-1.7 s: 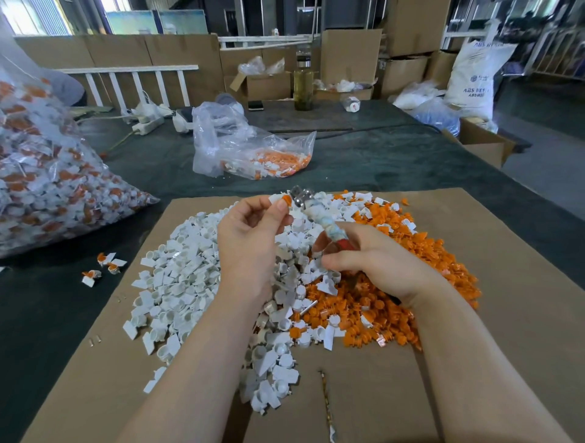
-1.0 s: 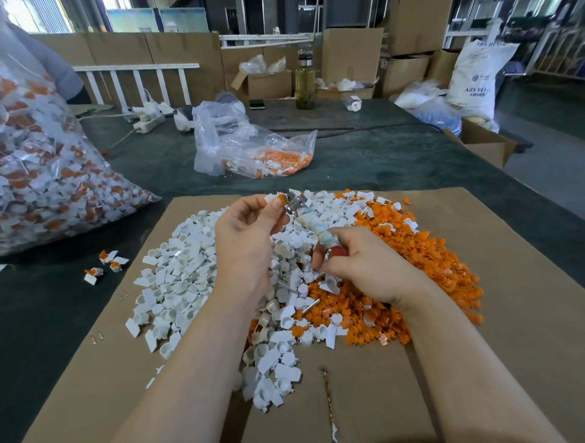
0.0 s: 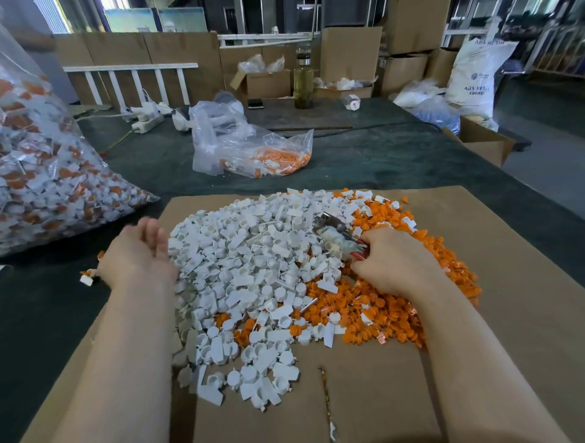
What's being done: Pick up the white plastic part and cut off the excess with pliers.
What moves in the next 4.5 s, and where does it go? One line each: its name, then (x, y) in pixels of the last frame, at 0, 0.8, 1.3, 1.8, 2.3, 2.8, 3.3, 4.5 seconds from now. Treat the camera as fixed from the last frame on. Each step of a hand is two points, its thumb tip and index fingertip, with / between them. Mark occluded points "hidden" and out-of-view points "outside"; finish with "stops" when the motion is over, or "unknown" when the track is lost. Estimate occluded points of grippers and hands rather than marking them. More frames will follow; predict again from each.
pliers with taped red handles: (338, 238) (326, 244) (337, 201) (344, 189) (339, 194) (328, 194) (343, 186) (338, 189)
white plastic part: hidden hidden (297, 222) (312, 222) (311, 231) (308, 227) (307, 227) (311, 217)
orange plastic insert: hidden hidden hidden hidden (319, 229) (319, 224) (318, 220) (320, 216)
left hand: (130, 222)/(131, 216) (291, 244)/(290, 249) (302, 221)/(299, 219) (315, 225)/(314, 223) (318, 234)/(317, 233) (314, 232)/(312, 229) (313, 233)/(308, 230) (316, 220)/(312, 214)
right hand: (352, 257)/(362, 260) (346, 261)/(349, 256) (334, 230)/(334, 234) (325, 220)/(321, 213) (316, 232)/(322, 230) (317, 226)/(314, 222) (322, 215)/(323, 212) (319, 214)/(327, 219)

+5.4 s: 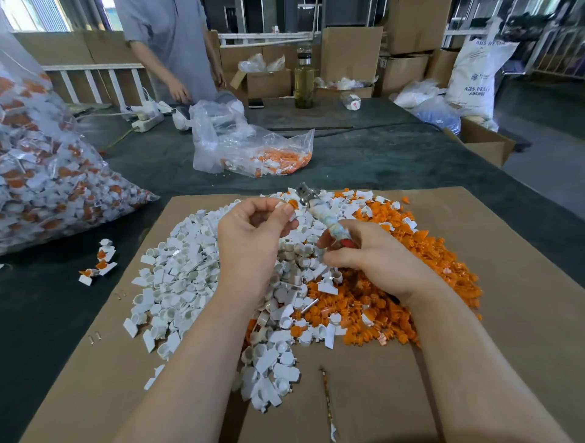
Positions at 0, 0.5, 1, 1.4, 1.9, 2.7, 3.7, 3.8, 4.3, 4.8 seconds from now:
pliers with taped red handles: (324, 216) (320, 227) (313, 227) (353, 201) (334, 241) (338, 219) (339, 198) (341, 193) (342, 191) (350, 188)
white plastic part: (287, 206) (281, 199) (276, 199) (137, 235) hidden hidden hidden hidden hidden hidden
white plastic part: hidden hidden hidden hidden hidden hidden (292, 223) (295, 221) (302, 225) (305, 216)
orange plastic insert: (292, 204) (288, 200) (281, 202) (129, 236) hidden hidden hidden hidden hidden hidden
orange plastic insert: hidden hidden hidden hidden hidden (339, 243) (331, 224) (332, 221) (327, 222) (320, 218)
left hand: (287, 207)/(285, 206) (282, 204)/(282, 202) (276, 205)/(277, 203) (134, 239)/(142, 226) (123, 258)/(137, 238) (279, 239)/(273, 237) (287, 221)/(294, 219) (288, 219)/(293, 219) (300, 223)/(302, 222) (304, 214)/(305, 202)
right hand: (321, 257)/(324, 249) (319, 262)/(315, 259) (315, 258)/(310, 258) (347, 226)/(353, 237) (347, 261)/(351, 258) (341, 245)/(352, 246) (326, 231)/(329, 227) (326, 228)/(331, 227) (323, 225)/(327, 223) (325, 212)/(328, 214)

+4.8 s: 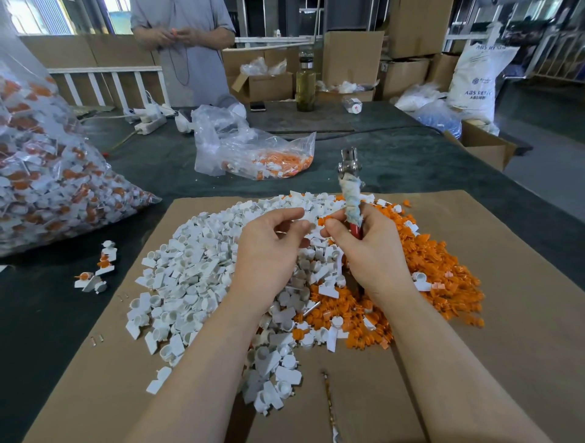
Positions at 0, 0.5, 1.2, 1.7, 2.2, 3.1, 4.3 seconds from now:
pliers with taped red handles: (351, 191) (343, 192) (336, 195) (330, 202) (322, 225) (327, 213) (372, 221)
white plastic part: (306, 219) (307, 219) (313, 218) (298, 213) (285, 204) (197, 186) hidden
orange plastic insert: (322, 221) (319, 219) (322, 217) (306, 213) (292, 205) (192, 184) hidden
left hand: (305, 217)/(306, 205) (311, 224)/(308, 222) (318, 219)/(315, 215) (301, 211)/(299, 214) (287, 207)/(287, 207) (202, 190)/(199, 188) (258, 232)/(234, 225)
right hand: (327, 215)/(330, 217) (323, 217)/(330, 217) (321, 219)/(331, 217) (321, 236)/(321, 230) (318, 264)/(322, 258) (330, 246)/(333, 246) (380, 252)/(400, 243)

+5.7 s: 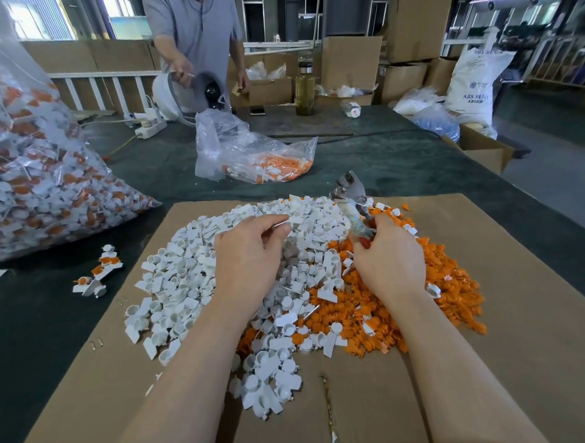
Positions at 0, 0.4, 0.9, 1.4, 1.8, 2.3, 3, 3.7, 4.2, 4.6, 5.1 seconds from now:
pliers with taped red handles: (355, 206) (356, 197) (362, 192) (337, 198) (340, 198) (337, 200) (336, 205) (322, 228) (317, 230) (312, 228) (351, 204)
white plastic part: (282, 223) (287, 221) (298, 224) (299, 220) (310, 220) (315, 223) (295, 217) (282, 209) (281, 207) (273, 195) hidden
orange plastic insert: hidden (344, 228) (335, 214) (317, 220) (320, 220) (324, 222) (301, 216) (289, 207) (288, 206) (274, 196) hidden
left hand: (285, 219)/(288, 212) (297, 219)/(303, 215) (309, 222)/(298, 214) (307, 225)/(300, 216) (314, 225)/(312, 218) (321, 227)/(321, 219) (297, 218)/(294, 216) (286, 210)/(284, 206) (284, 210)/(284, 206) (272, 203)/(270, 198) unknown
right hand: (355, 230)/(366, 223) (348, 227)/(353, 214) (340, 215)/(345, 214) (319, 222)/(328, 219) (321, 223)/(332, 222) (323, 227)/(335, 228) (327, 240)/(327, 235) (319, 268)/(314, 257) (321, 270)/(313, 263) (317, 262)/(314, 258) (350, 237)/(351, 236)

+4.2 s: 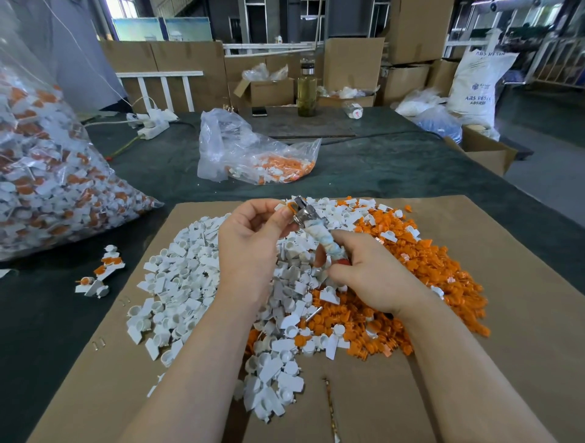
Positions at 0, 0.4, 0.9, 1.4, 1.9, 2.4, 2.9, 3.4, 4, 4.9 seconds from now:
pliers with taped red handles: (320, 231) (315, 229) (354, 205) (379, 214) (359, 238) (355, 239) (360, 221) (335, 214) (347, 200) (343, 198)
white plastic part: (284, 208) (276, 196) hidden hidden hidden hidden hidden hidden hidden hidden
white plastic part: hidden hidden hidden hidden (263, 241) (277, 237) (287, 228) (311, 236) (318, 228) (316, 223)
orange plastic insert: (292, 207) (277, 197) hidden hidden hidden hidden hidden hidden hidden hidden
orange plastic insert: hidden hidden hidden hidden hidden hidden hidden (330, 237) (326, 225) (323, 225)
left hand: (287, 211)/(287, 207) (275, 204)/(273, 199) unknown
right hand: (324, 271)/(316, 264) (320, 263)/(317, 259) (353, 238)/(354, 238) (380, 238)/(391, 239) (371, 260)/(383, 261) (365, 257)/(376, 257) (359, 238)/(376, 247) (323, 243)/(333, 250) (328, 224)/(331, 231) (327, 225)/(336, 224)

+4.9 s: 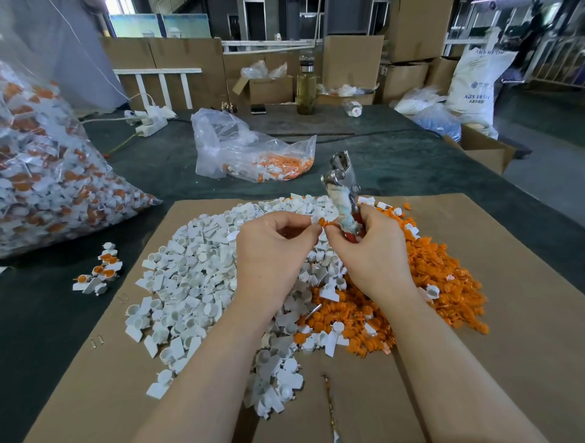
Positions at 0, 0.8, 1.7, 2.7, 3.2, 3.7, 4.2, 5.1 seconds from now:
pliers with taped red handles: (343, 195) (339, 200) (326, 218) (321, 230) (341, 208) (365, 206) (354, 237) (361, 205)
white plastic part: (315, 220) (321, 228) (288, 205) (286, 205) hidden hidden hidden hidden
white plastic part: hidden hidden hidden hidden hidden hidden (261, 245) (283, 222)
orange plastic insert: (323, 222) (327, 228) (295, 206) (294, 207) hidden hidden hidden hidden
left hand: (319, 223)/(316, 217) (321, 230)/(325, 228) (291, 210)/(288, 206) (289, 210)/(287, 208) unknown
right hand: (326, 222)/(335, 221) (326, 229)/(335, 234) (322, 261)/(320, 251) (323, 266)/(316, 265) (336, 240)/(343, 242) (359, 233)/(367, 241) (363, 255)/(375, 255) (342, 225)/(356, 236)

